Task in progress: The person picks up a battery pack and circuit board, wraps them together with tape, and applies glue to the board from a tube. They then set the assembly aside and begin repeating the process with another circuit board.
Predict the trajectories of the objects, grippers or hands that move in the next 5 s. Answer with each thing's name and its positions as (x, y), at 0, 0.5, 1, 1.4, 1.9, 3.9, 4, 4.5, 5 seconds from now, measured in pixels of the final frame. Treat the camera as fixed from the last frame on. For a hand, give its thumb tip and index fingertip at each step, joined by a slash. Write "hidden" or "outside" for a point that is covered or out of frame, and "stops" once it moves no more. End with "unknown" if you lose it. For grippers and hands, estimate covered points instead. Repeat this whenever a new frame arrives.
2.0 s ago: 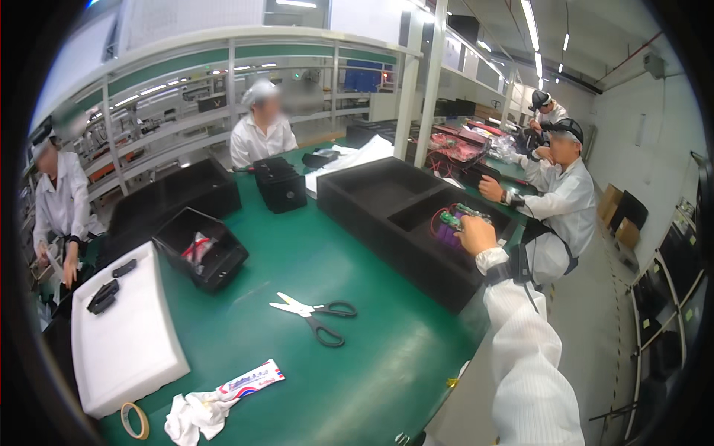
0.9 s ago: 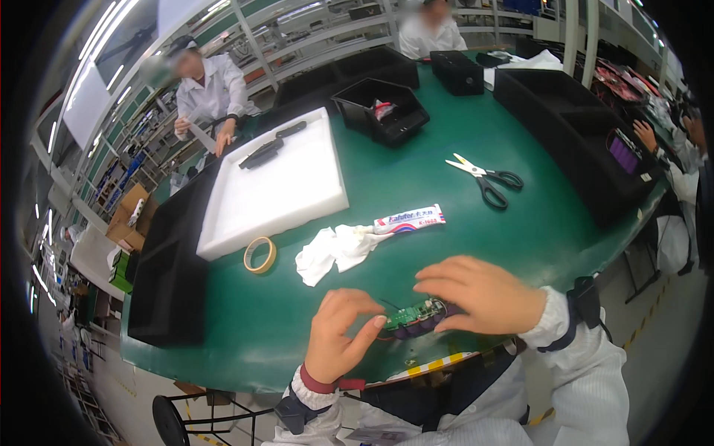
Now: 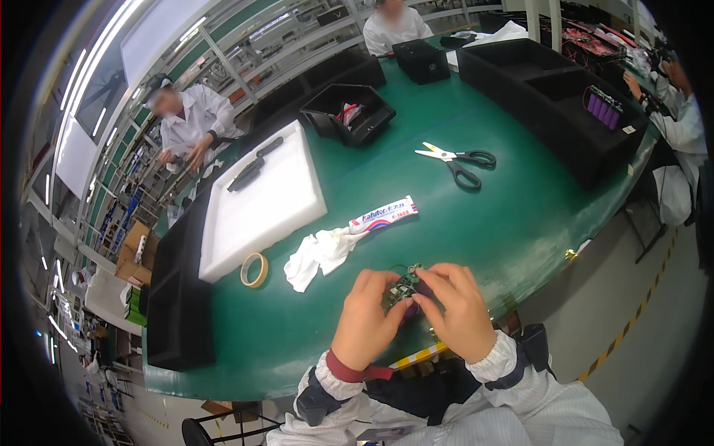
left hand: (407, 302)/(399, 278) (410, 302)/(400, 278) (408, 301)/(398, 283) (406, 300)/(396, 282) (405, 298)/(395, 286) (397, 288)/(391, 283) stops
right hand: (422, 299)/(424, 274) (418, 296)/(425, 285) (423, 301)/(422, 296) (421, 297)/(422, 294) (419, 295)/(424, 297) (413, 294)/(419, 277) (409, 298)/(417, 274) (419, 296)/(413, 280) (414, 294)/(419, 290)

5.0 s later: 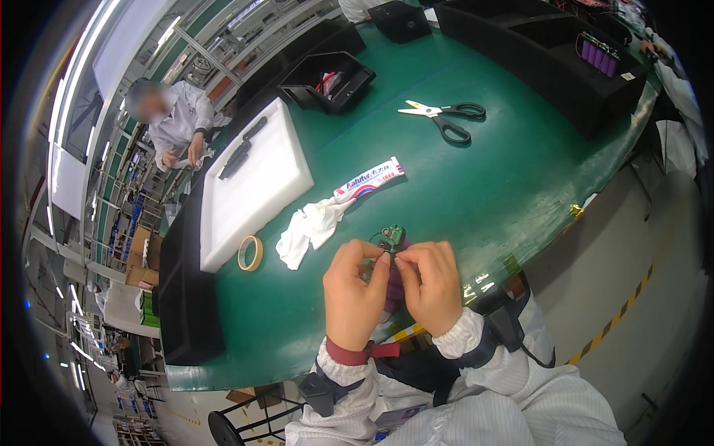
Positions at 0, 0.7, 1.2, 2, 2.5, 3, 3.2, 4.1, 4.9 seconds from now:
left hand: (384, 258)/(378, 255) (385, 259)/(372, 255) (372, 244)/(365, 248) (391, 242)/(392, 253) (389, 240)/(393, 253) (389, 240)/(394, 255) (389, 240)/(394, 254) (389, 242)/(394, 257) (395, 245)/(395, 253)
right hand: (402, 261)/(407, 257) (401, 266)/(404, 262) (409, 258)/(410, 249) (403, 270)/(389, 249) (407, 264)/(397, 251) (399, 257)/(391, 245) (398, 254)/(392, 248) (403, 257)/(394, 252) (405, 254)/(397, 250)

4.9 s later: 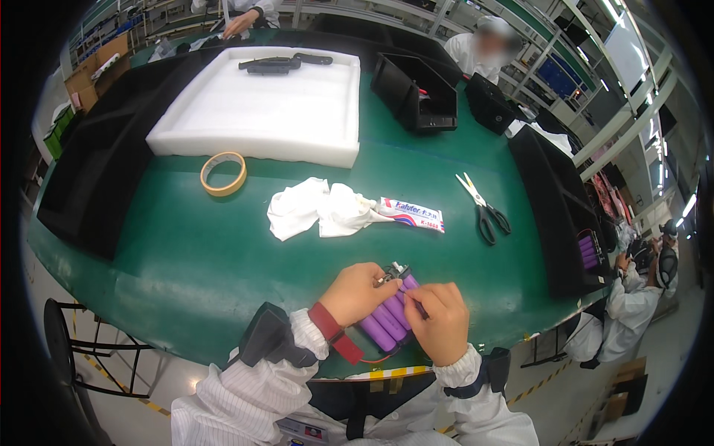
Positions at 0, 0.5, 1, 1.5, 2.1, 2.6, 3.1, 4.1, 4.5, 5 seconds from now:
strip of amber tape: hidden hidden hidden hidden (415, 361) (425, 357) (469, 306) (415, 299) (418, 300) (424, 298)
right hand: (411, 300)/(413, 295) (407, 298)/(411, 294) (410, 301)/(410, 297) (412, 305)/(413, 301) (416, 378)/(417, 369) (438, 359)/(436, 357) (482, 308)/(479, 310) (416, 306)/(415, 301) (422, 308)/(415, 298) (426, 305)/(419, 303)

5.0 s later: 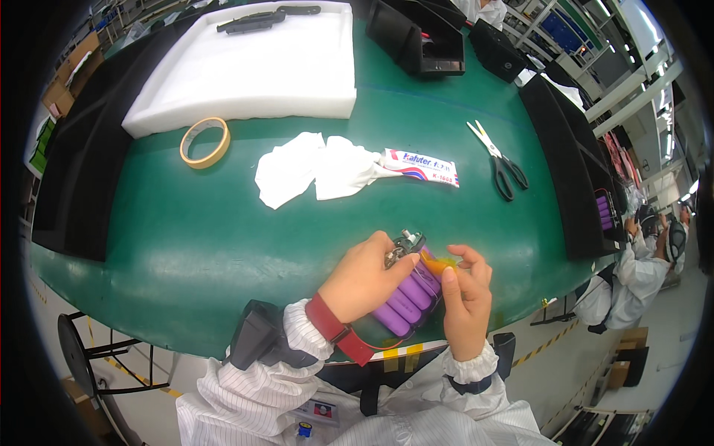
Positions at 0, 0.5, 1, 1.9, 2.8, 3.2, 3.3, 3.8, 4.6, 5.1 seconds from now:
strip of amber tape: (438, 264) (432, 269) (421, 269) (418, 270) (412, 281) stops
left hand: (414, 257)/(391, 258) (413, 257)/(390, 257) (415, 256)/(391, 257) (415, 257)/(394, 259) (405, 266)/(393, 259) (404, 265)/(390, 261) (407, 268)/(393, 263) (407, 289)/(394, 261) stops
right hand: (442, 273)/(434, 270) (433, 277)/(425, 266) (425, 285)/(427, 275) (419, 285)/(421, 282) (416, 283)/(426, 269) (409, 290)/(418, 269) (419, 287)/(428, 268) (424, 278)/(431, 273) stops

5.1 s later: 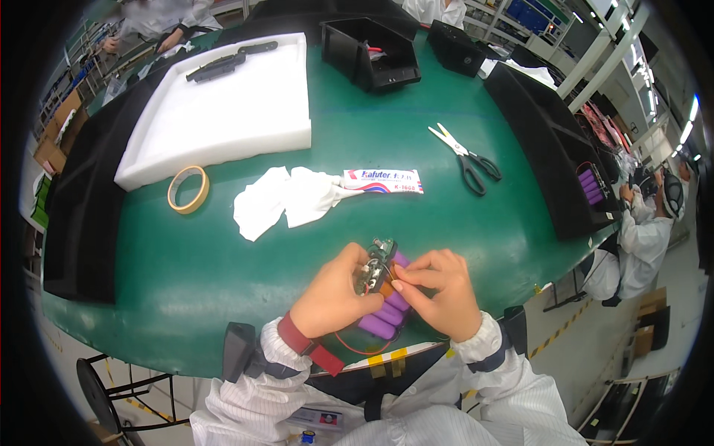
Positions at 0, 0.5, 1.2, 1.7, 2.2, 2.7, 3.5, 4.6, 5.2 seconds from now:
purple battery pack with green circuit board: (383, 292) (381, 293) (387, 289) (389, 292) (392, 277) stops
left hand: (380, 297)/(370, 269) (380, 302)/(372, 272) (373, 309)/(378, 276) (381, 306)/(383, 277) (379, 291)/(380, 271) (376, 293)/(378, 269) (371, 290)/(373, 268) (367, 287)/(378, 263) (369, 290)/(382, 268)
right hand: (401, 282)/(402, 276) (394, 289)/(401, 279) (389, 306)/(399, 270) (397, 307)/(392, 279) (395, 293)/(404, 257) (389, 293)/(399, 253) (393, 290)/(402, 252) (389, 291)/(400, 248) (391, 290)/(401, 260)

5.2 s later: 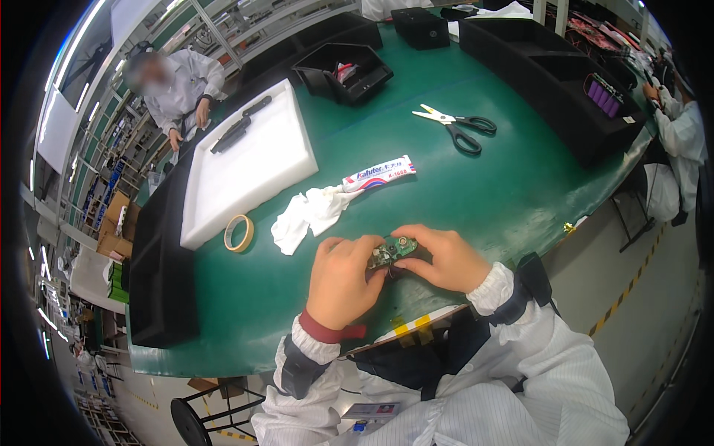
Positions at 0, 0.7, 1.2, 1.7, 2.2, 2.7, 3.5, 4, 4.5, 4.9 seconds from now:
purple battery pack with green circuit board: (392, 254) (389, 248) (357, 275) (366, 275) (355, 290) (347, 295) stops
left hand: (380, 269)/(381, 247) (377, 266)/(356, 228) (386, 304)/(347, 266) (373, 292)/(362, 282) (375, 294)/(359, 276) (364, 301)/(351, 277) (356, 307)/(345, 284) (352, 302)/(346, 288) (350, 300)/(343, 287) (352, 302)/(348, 282)
right hand: (400, 264)/(398, 236) (407, 270)/(412, 218) (386, 326)/(379, 265) (386, 311)/(371, 301) (362, 305)/(354, 298) (350, 281)/(344, 276) (354, 284)/(348, 279) (345, 277)/(346, 275) (340, 275)/(347, 275) (357, 283)/(354, 277)

